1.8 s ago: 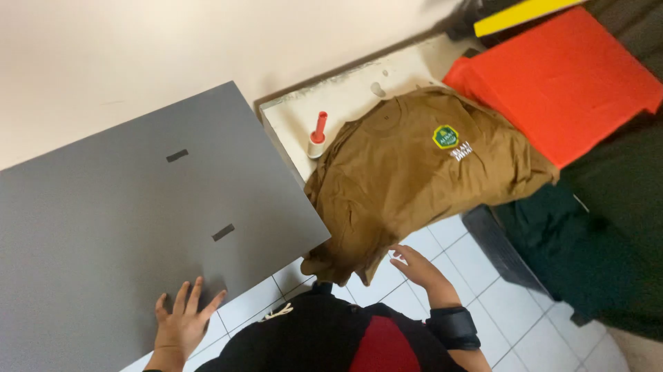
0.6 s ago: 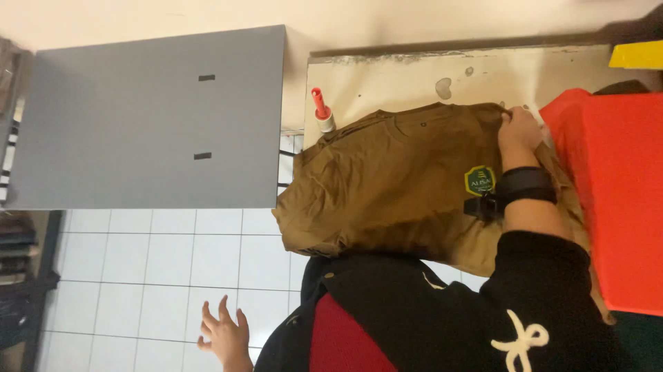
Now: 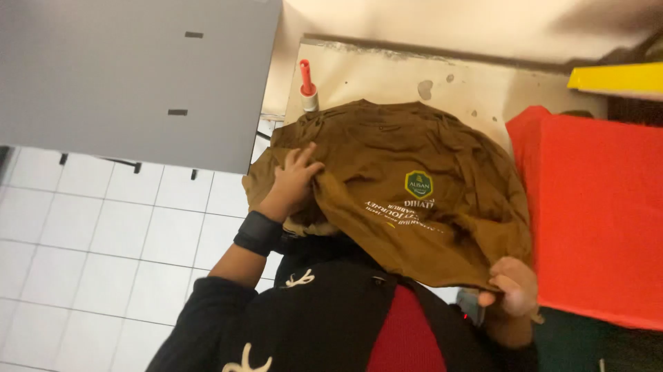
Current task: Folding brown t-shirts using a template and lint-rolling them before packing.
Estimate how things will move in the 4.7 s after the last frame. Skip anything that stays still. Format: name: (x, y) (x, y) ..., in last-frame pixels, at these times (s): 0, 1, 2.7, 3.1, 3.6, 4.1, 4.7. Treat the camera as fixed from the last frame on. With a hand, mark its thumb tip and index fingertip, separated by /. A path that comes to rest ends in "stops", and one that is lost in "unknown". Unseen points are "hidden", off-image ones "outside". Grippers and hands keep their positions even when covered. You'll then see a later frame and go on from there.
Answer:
brown long-sleeved t-shirt: (404, 212) (227, 207) (241, 15) (235, 57) (261, 71) (266, 70) (250, 71)
left hand: (305, 180)/(318, 159) (80, 169)/(88, 154) outside outside (50, 19)/outside (52, 32)/(65, 32) (55, 42)/(65, 20)
right hand: (477, 301)/(493, 278) (273, 205)/(268, 192) unknown

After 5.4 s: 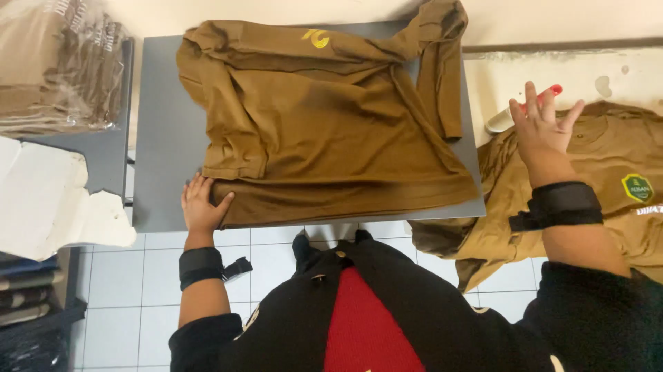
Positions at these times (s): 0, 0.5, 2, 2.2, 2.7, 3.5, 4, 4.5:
brown long-sleeved t-shirt: (326, 129) (321, 119) (324, 122) (317, 119) (317, 118) (322, 123) (330, 124) (330, 124)
lint roller with red handle: (518, 112) (543, 130) (380, 151) (341, 149) (288, 112) (449, 158) (327, 200) (439, 170)
left hand: (232, 193)/(211, 177) (223, 190)/(208, 172) (233, 212)/(226, 180) (232, 213)/(225, 181) (235, 220)/(222, 185) (232, 214)/(221, 185) (238, 214)/(233, 179) (245, 213)/(232, 178)
right hand: (525, 121)/(521, 102) (532, 155)/(551, 161) (373, 173)/(379, 159) (339, 165)/(338, 146) (288, 125)/(285, 115) (435, 182)/(448, 171) (327, 220)/(327, 203) (421, 196)/(430, 185)

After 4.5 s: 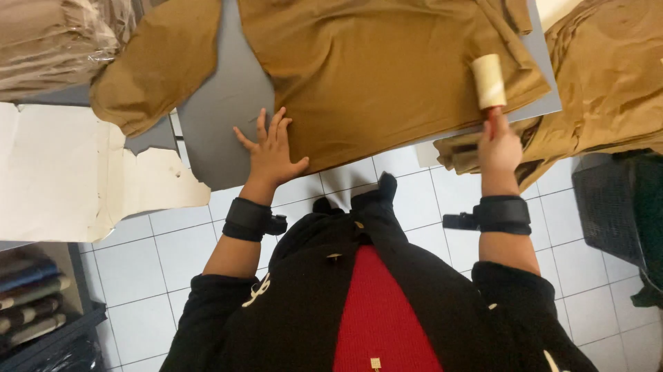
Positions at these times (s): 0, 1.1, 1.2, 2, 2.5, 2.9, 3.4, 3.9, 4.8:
lint roller with red handle: (491, 98) (490, 95) (442, 106) (348, 142) (424, 84) (366, 105) (392, 87) (532, 62) (489, 96)
left hand: (307, 160)/(288, 123) (318, 156)/(287, 115) (320, 158)/(289, 115) (319, 169)/(291, 118) (308, 168)/(288, 120) (308, 169)/(287, 119) (312, 165)/(294, 116) (303, 159)/(289, 120) (302, 159)/(291, 130)
right hand: (485, 124)/(494, 111) (483, 121)/(492, 106) (449, 134)/(452, 116) (376, 164)/(364, 146) (417, 121)/(427, 93) (389, 132)/(381, 109) (412, 117)/(410, 90) (510, 94)/(538, 71) (485, 130)/(494, 109)

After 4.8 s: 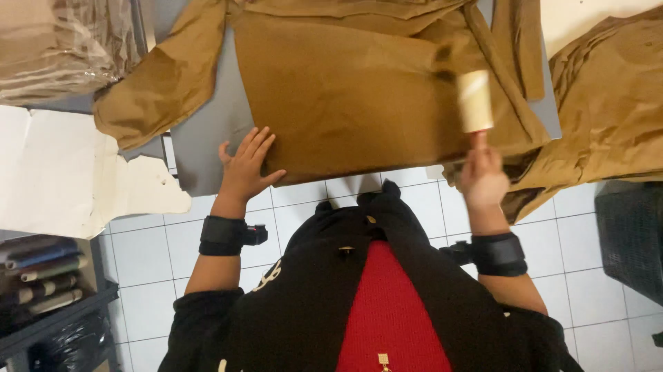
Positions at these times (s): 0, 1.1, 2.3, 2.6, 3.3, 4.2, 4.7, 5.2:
brown long-sleeved t-shirt: (368, 83) (378, 89) (373, 77) (375, 77) (368, 84) (372, 72) (390, 71) (385, 69)
lint roller with red handle: (477, 121) (339, 143) (579, 75) (587, 54) (648, 6) (596, 89) (390, 129) (398, 110)
left hand: (282, 170)/(273, 143) (291, 183)/(263, 130) (286, 162)/(270, 127) (286, 160)/(270, 126) (279, 164)/(263, 130) (274, 164)/(262, 140) (287, 154)/(279, 134) (291, 157)/(271, 117)
right hand: (471, 156)/(481, 135) (380, 160)/(375, 146) (521, 113)/(557, 105) (534, 96)/(556, 88) (601, 64)/(611, 54) (551, 119)/(574, 123) (414, 150)/(414, 136) (417, 133)/(424, 119)

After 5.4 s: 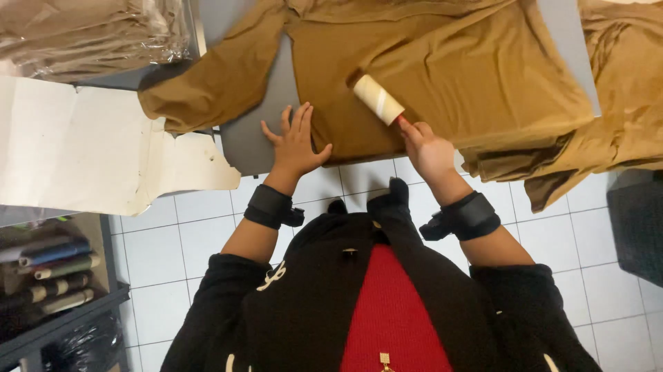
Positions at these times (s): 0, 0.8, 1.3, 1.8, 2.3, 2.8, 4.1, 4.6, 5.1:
brown long-sleeved t-shirt: (420, 62) (420, 62) (420, 62) (420, 62) (420, 62) (429, 57) hidden hidden outside
lint roller with red handle: (391, 111) (482, 54) (644, 34) outside outside stops
left hand: (329, 148)/(307, 109) (331, 142)/(314, 101) (318, 132)/(308, 98) (315, 128)/(302, 94) (314, 133)/(298, 102) (317, 33)/(320, 7) unknown
right hand: (408, 133)/(405, 120) (486, 85)/(495, 75) (646, 53)/(657, 44) outside outside outside unknown

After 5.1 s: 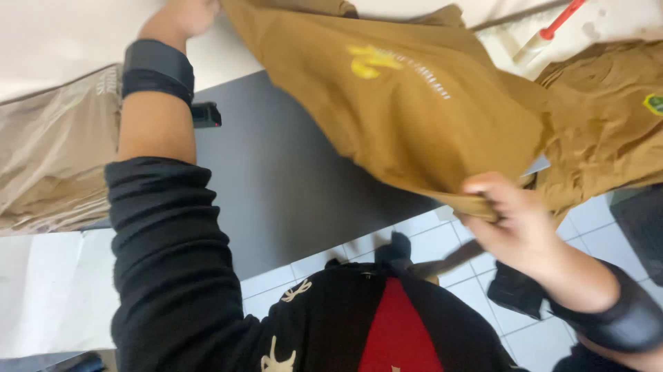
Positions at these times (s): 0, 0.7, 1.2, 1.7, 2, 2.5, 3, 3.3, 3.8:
brown long-sleeved t-shirt: (425, 109) (341, 155) (345, 147) (334, 154) (329, 138) (342, 137) (344, 121) stops
lint roller with red handle: (547, 34) (547, 34) (547, 34) (547, 34) (547, 34) (547, 34) (517, 56) (466, 97) (314, 193)
left hand: (217, 12)/(220, 10) (164, 102)/(170, 97) (228, 211)/(224, 188) (226, 151)/(212, 130) (229, 137)/(200, 97) (226, 125)/(204, 90) (209, 105)/(194, 80) (227, 183)/(214, 153) (266, 227)/(242, 202)
right hand: (467, 217)/(464, 194) (304, 273)/(293, 251) (470, 181)/(479, 158) (428, 109)/(427, 84) (397, 86)/(399, 51) (457, 55)/(446, 34) (513, 58)/(531, 32) (471, 120)/(476, 94) (340, 215)/(322, 203)

